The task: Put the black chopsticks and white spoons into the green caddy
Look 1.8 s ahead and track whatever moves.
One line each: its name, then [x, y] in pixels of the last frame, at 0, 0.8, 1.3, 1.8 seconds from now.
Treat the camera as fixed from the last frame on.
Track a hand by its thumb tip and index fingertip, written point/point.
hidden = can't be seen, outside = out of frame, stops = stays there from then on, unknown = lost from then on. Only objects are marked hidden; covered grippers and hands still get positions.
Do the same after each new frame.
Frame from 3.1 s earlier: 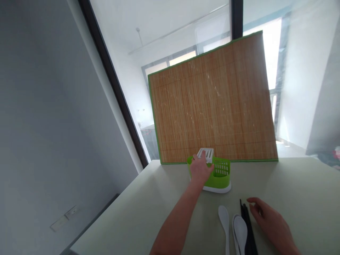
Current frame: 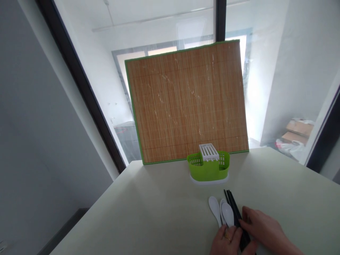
pair of black chopsticks: [237, 215] [241, 197] [253, 190] [246, 185]
right hand: [244, 219]/[247, 222] [249, 206]/[246, 207] [250, 190]/[248, 191] [244, 193]/[240, 193]

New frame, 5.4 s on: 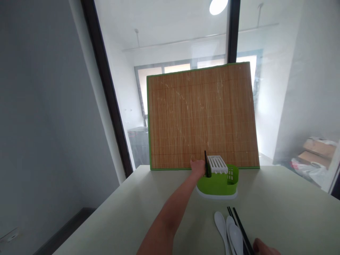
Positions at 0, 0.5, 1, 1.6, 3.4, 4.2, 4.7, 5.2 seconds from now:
pair of black chopsticks: hidden hidden [262, 216] [212, 207] [205, 164] stops
pair of black chopsticks: hidden hidden [237, 230] [237, 230] [237, 230] hidden hidden [260, 214]
left hand: [205, 166]/[205, 166] [199, 175]/[201, 170] [223, 193]/[226, 188] [216, 198]/[216, 195] [206, 163]/[204, 163] [193, 163]/[193, 162] [200, 185]/[203, 182] [243, 208]/[243, 202]

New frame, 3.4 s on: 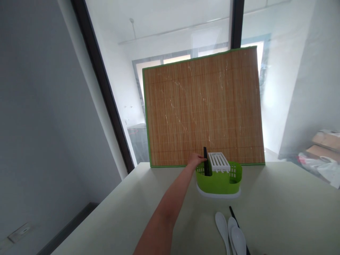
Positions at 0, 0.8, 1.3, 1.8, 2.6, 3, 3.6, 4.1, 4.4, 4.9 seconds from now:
pair of black chopsticks: [238, 227] hidden hidden [266, 216] [265, 225] [202, 134] [202, 160] stops
left hand: [207, 160]/[204, 160] [192, 161]/[192, 159] [199, 185]/[202, 181] [246, 211]/[247, 204] [273, 225]/[272, 216] [202, 132]/[202, 128] [204, 158]/[202, 158] [207, 160]/[204, 162] [206, 160]/[204, 162] [206, 157]/[203, 160]

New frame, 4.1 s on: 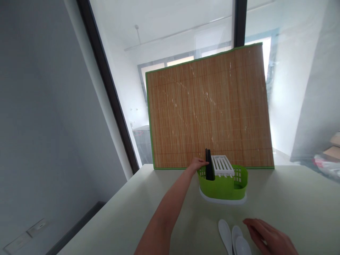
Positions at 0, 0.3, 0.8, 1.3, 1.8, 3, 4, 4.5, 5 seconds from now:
white spoon: [243, 247] [243, 247] [243, 247] [243, 247] [244, 250] [243, 217] [203, 167] stops
white spoon: [236, 234] [236, 234] [236, 234] [236, 234] [236, 234] [236, 234] [236, 234] [236, 234] [238, 241]
left hand: [210, 163]/[207, 164] [210, 163]/[207, 164] [209, 159]/[207, 162] [207, 159]/[205, 161] [188, 180]/[189, 177] [237, 203]/[239, 198] [202, 162]/[201, 162] [196, 176]/[195, 169] [221, 220]/[225, 215]
right hand: [252, 231]/[244, 225] [250, 230]/[244, 227] [250, 230]/[244, 228] [248, 230]/[242, 228] [243, 238]/[248, 246] [268, 232]/[264, 220] [252, 229]/[247, 223] [245, 230]/[240, 225] [241, 226]/[241, 232]

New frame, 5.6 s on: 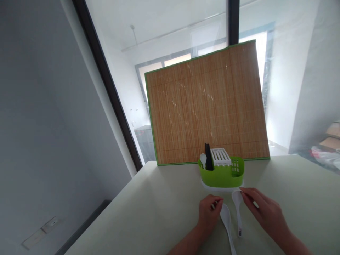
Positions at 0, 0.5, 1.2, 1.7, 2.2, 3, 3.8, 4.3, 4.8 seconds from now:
white spoon: [237, 205] [240, 211] [204, 155] [203, 159] stops
white spoon: [226, 220] [226, 220] [226, 220] [226, 220] [226, 220] [230, 205] [231, 203] [203, 144] [204, 159]
left hand: [220, 202]/[224, 201] [239, 201]/[241, 198] [200, 149]/[200, 150] [201, 156]/[201, 153] [219, 199]/[216, 194] [227, 198]/[227, 192] [224, 194]/[226, 191] [197, 138]/[196, 139] [201, 155]/[199, 157]
right hand: [245, 199]/[241, 191] [247, 206]/[243, 197] [240, 204]/[236, 200] [236, 207]/[232, 206] [235, 212]/[232, 215] [228, 213]/[231, 220] [227, 209]/[231, 215] [228, 212]/[225, 208] [229, 214]/[224, 213]

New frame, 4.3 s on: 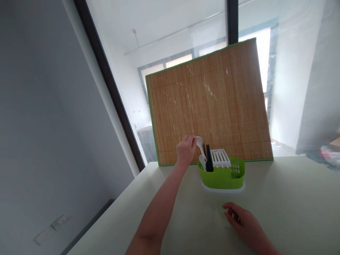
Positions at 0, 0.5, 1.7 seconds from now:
pair of black chopsticks: [205, 154] [205, 154] [197, 153]
white spoon: [200, 146] [204, 159] [190, 161]
left hand: [195, 139]/[195, 140] [201, 156]/[199, 157] [224, 233]/[220, 236]
right hand: [228, 214]/[224, 210] [228, 217]/[224, 214] [214, 170]/[233, 165]

